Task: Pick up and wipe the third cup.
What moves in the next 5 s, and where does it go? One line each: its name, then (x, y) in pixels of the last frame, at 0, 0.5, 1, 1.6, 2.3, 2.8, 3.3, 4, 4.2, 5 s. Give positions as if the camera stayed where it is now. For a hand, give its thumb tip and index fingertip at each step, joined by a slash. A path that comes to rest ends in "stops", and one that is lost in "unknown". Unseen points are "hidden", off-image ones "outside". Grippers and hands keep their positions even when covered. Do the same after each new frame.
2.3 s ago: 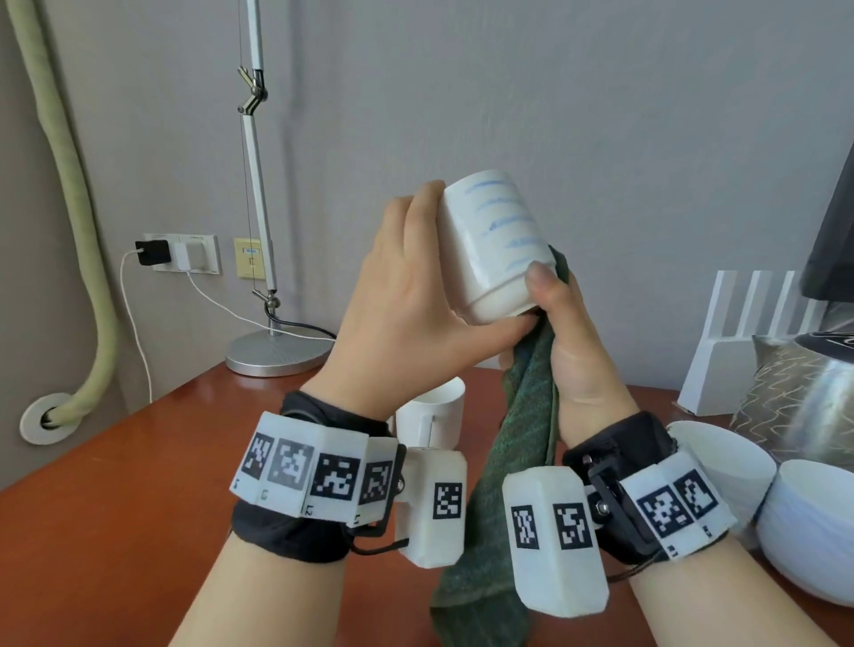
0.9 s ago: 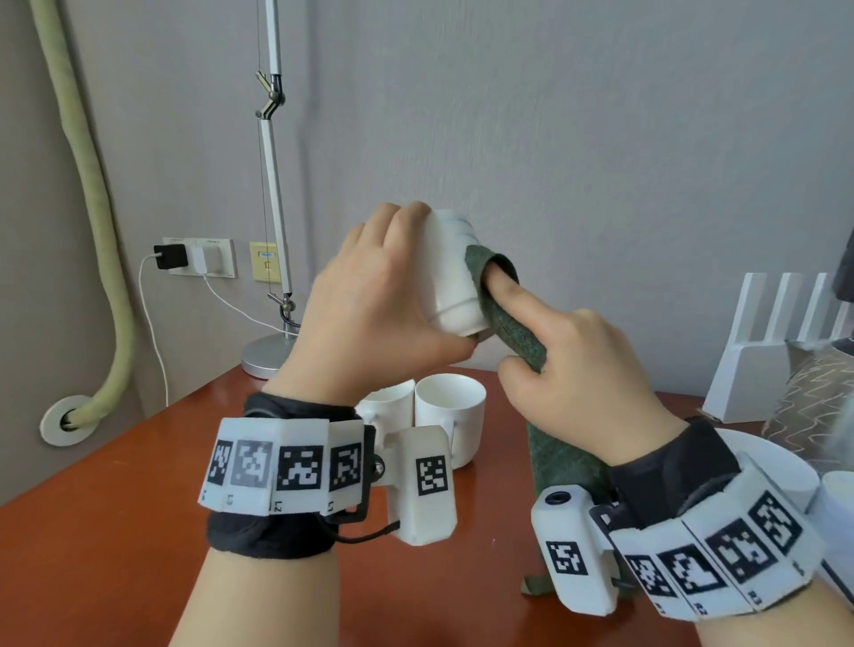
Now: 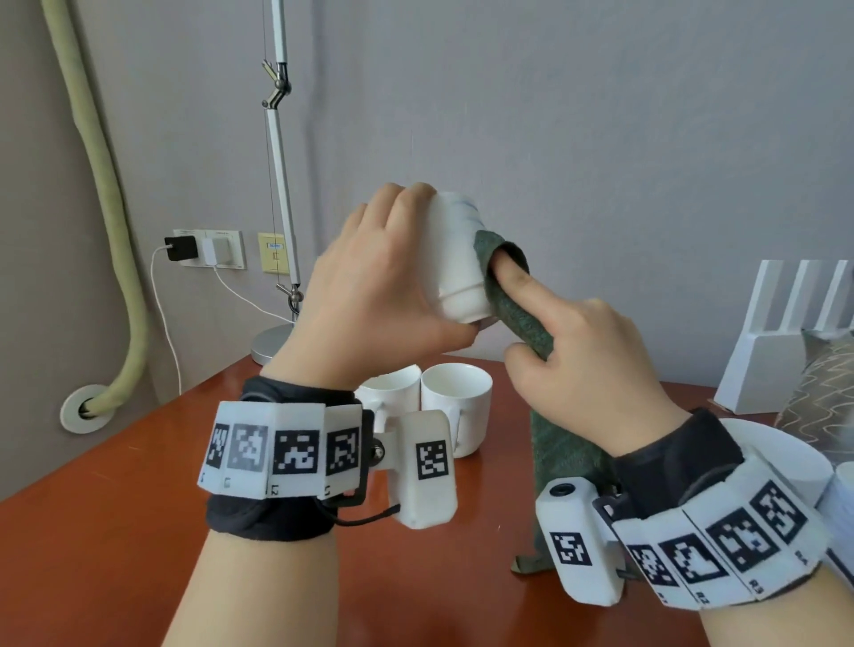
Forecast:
white cup with blue marks: (455, 259) (449, 236) (496, 222) (498, 218) (491, 259) (481, 283) (453, 226) (491, 216) (479, 219) (496, 244)
dark green cloth: (560, 447) (547, 446) (549, 455) (536, 462) (548, 445) (553, 448) (545, 453) (552, 438) (552, 443) (579, 432)
left hand: (491, 311)/(434, 206) (480, 295)/(423, 185) (504, 319)/(469, 201) (505, 319)/(468, 203) (492, 329)/(478, 201) (507, 324)/(485, 205) (492, 304)/(443, 175) (519, 292)/(445, 160) (509, 296)/(451, 172) (512, 322)/(482, 179)
right hand: (527, 352)/(483, 255) (520, 347)/(482, 244) (516, 348)/(461, 247) (511, 358)/(466, 251) (535, 328)/(515, 200) (531, 333)/(483, 211) (519, 330)/(467, 236) (559, 312)/(553, 230) (543, 314)/(508, 223) (569, 309)/(516, 221)

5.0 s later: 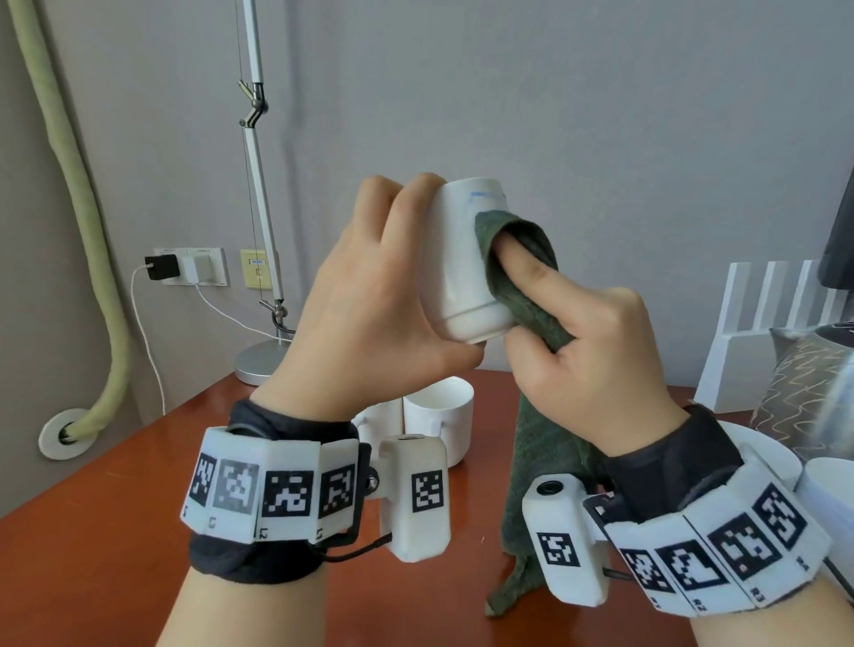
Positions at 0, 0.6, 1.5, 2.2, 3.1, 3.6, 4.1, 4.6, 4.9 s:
white cup with blue marks: (462, 260) (457, 235) (489, 290) (478, 282) (416, 246) (423, 254) (430, 249) (423, 236) (422, 239)
dark green cloth: (547, 443) (556, 449) (569, 431) (586, 429) (505, 438) (492, 460) (542, 387) (558, 463) (538, 467)
left hand: (481, 336)/(445, 197) (482, 344)/(446, 201) (492, 368)/(480, 229) (494, 359)/(458, 201) (455, 310)/(373, 175) (456, 317)/(386, 184) (465, 316)/(393, 182) (457, 304)/(385, 183) (462, 306)/(395, 191)
right hand: (533, 322)/(479, 238) (526, 336)/(450, 263) (549, 315)/(514, 230) (558, 336)/(519, 310) (520, 275)/(505, 277) (504, 312)/(511, 304) (504, 284)/(592, 167) (496, 344)/(412, 265) (490, 351)/(419, 265)

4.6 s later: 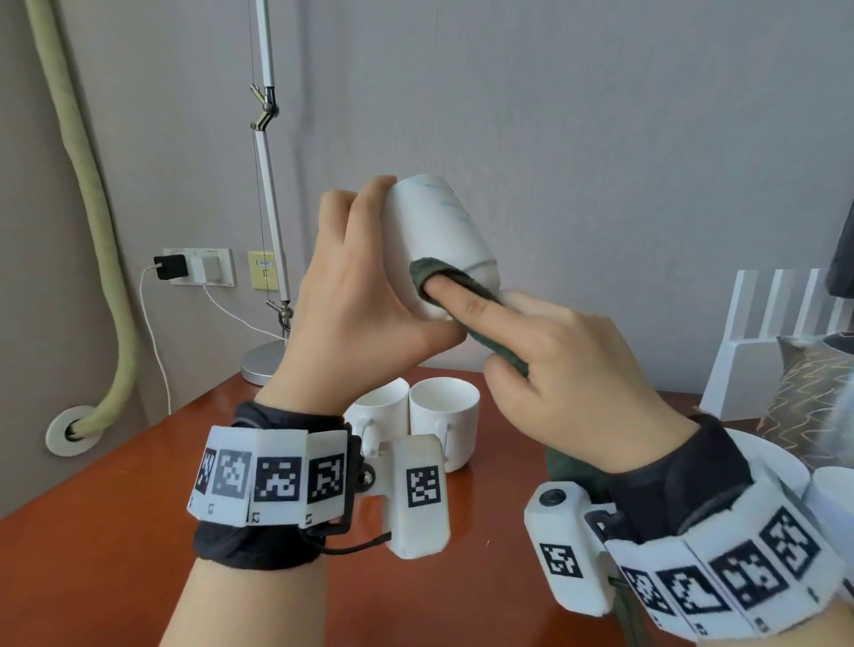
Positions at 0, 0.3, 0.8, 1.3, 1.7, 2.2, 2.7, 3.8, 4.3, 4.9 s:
white cup with blue marks: (435, 240) (433, 243) (409, 234) (423, 236) (453, 258) (479, 284) (468, 299) (481, 291) (432, 273) (421, 245)
dark green cloth: (567, 467) (547, 471) (536, 469) (533, 466) (561, 451) (558, 455) (541, 473) (571, 454) (544, 473) (548, 467)
left hand: (468, 308)/(398, 188) (473, 310)/(408, 195) (435, 302)/(374, 193) (444, 306)/(395, 177) (452, 325)/(424, 202) (477, 347)/(451, 230) (479, 338)/(449, 232) (486, 359)/(468, 227) (465, 338)/(428, 217) (469, 303)/(392, 201)
right hand: (506, 348)/(424, 268) (500, 354)/(431, 268) (482, 356)/(420, 250) (492, 356)/(439, 246) (550, 323)/(491, 182) (541, 343)/(500, 198) (510, 358)/(462, 232) (546, 349)/(508, 214) (512, 380)/(441, 268) (517, 372)/(462, 253)

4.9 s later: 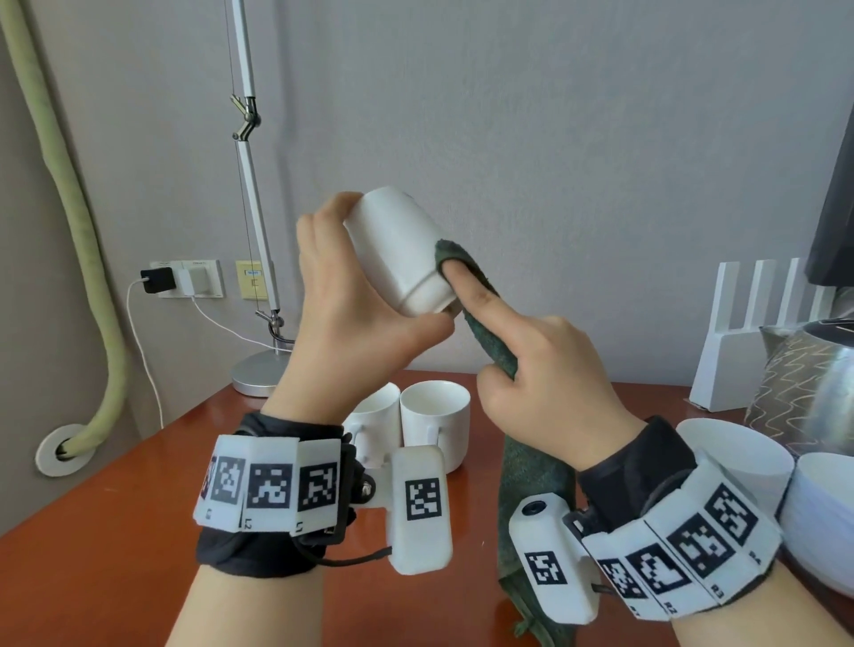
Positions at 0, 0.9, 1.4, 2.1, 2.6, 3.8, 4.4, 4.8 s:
white cup with blue marks: (400, 251) (466, 237) (444, 252) (446, 279) (435, 289) (449, 315) (440, 301) (445, 317)
dark green cloth: (534, 467) (544, 427) (563, 424) (553, 449) (540, 465) stops
left hand: (452, 307)/(370, 208) (483, 314)/(406, 194) (458, 322)/(398, 210) (464, 344)/(422, 226) (463, 349)/(426, 235) (456, 377)/(445, 239) (452, 377)/(429, 224) (452, 382)/(449, 247)
right hand: (501, 373)/(442, 257) (466, 306)/(575, 159) (519, 297)/(557, 159) (512, 336)/(471, 228) (493, 351)/(445, 255) (494, 359)/(434, 243) (488, 365)/(449, 246) (488, 359)/(434, 237)

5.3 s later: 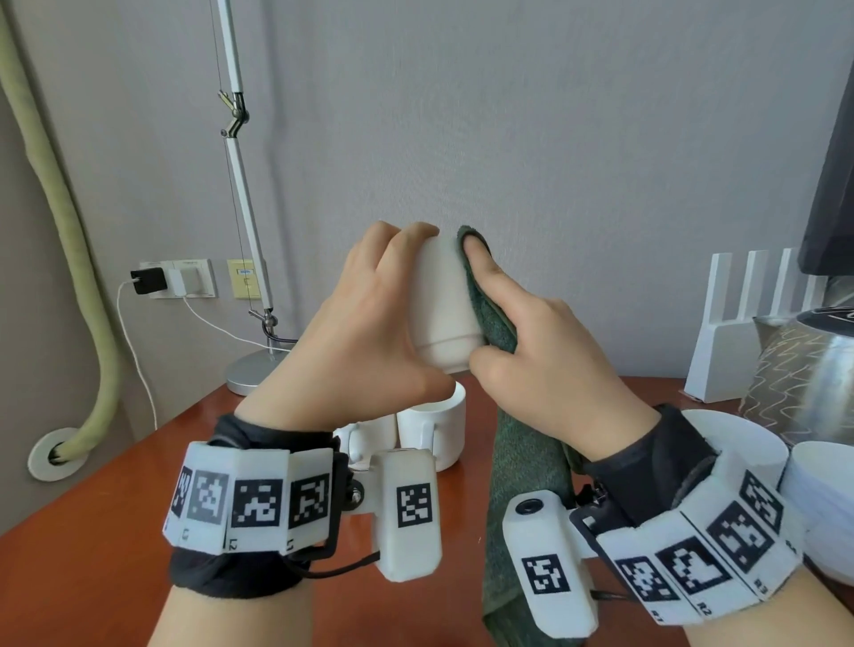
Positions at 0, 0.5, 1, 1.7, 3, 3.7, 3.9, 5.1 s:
white cup with blue marks: (443, 302) (400, 258) (431, 241) (449, 215) (394, 249) (414, 253) (413, 253) (432, 261)
dark green cloth: (527, 454) (506, 482) (493, 448) hidden (521, 460) (517, 435) (509, 440) (512, 433)
left hand: (451, 379)/(441, 234) (418, 329)/(370, 201) (467, 312)/(383, 197) (475, 293)/(385, 180) (452, 306)/(372, 201) (468, 304)/(381, 190) (473, 308)/(390, 198) (474, 321)/(382, 173)
right hand: (477, 350)/(453, 224) (453, 370)/(445, 263) (454, 277)/(521, 211) unknown

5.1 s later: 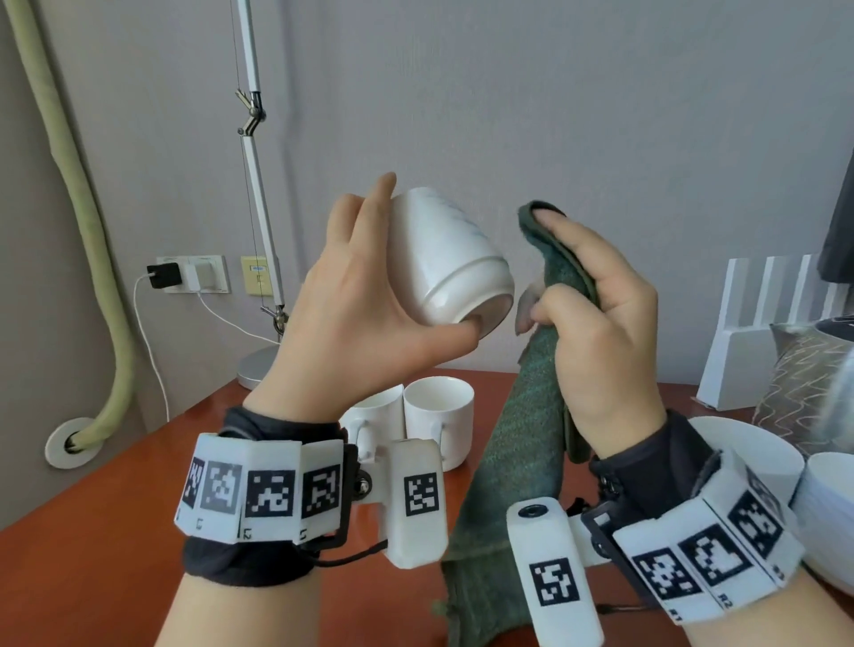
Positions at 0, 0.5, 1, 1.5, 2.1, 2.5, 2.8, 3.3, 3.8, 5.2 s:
white cup with blue marks: (446, 260) (438, 245) (432, 248) (409, 246) (422, 271) (444, 304) (447, 295) (435, 300) (423, 275) (433, 254)
dark green cloth: (523, 434) (534, 396) (529, 424) (486, 466) (502, 448) (513, 422) (506, 427) (517, 430) (528, 365) (529, 447)
left hand: (488, 321)/(398, 172) (463, 318)/(402, 192) (460, 318)/(399, 189) (440, 314)/(372, 191) (457, 334)/(395, 214) (483, 366)/(440, 249) (500, 367)/(458, 243) (473, 362)/(430, 242) (464, 331)/(398, 214) (460, 315)/(411, 197)
right hand: (537, 304)/(525, 210) (521, 297)/(608, 133) (533, 249)/(513, 241) (478, 321)/(476, 356) (513, 309)/(492, 289) (517, 295)/(504, 227) (499, 285)/(511, 237) (510, 276)/(498, 303) (525, 267)/(560, 171) (502, 355)/(465, 257)

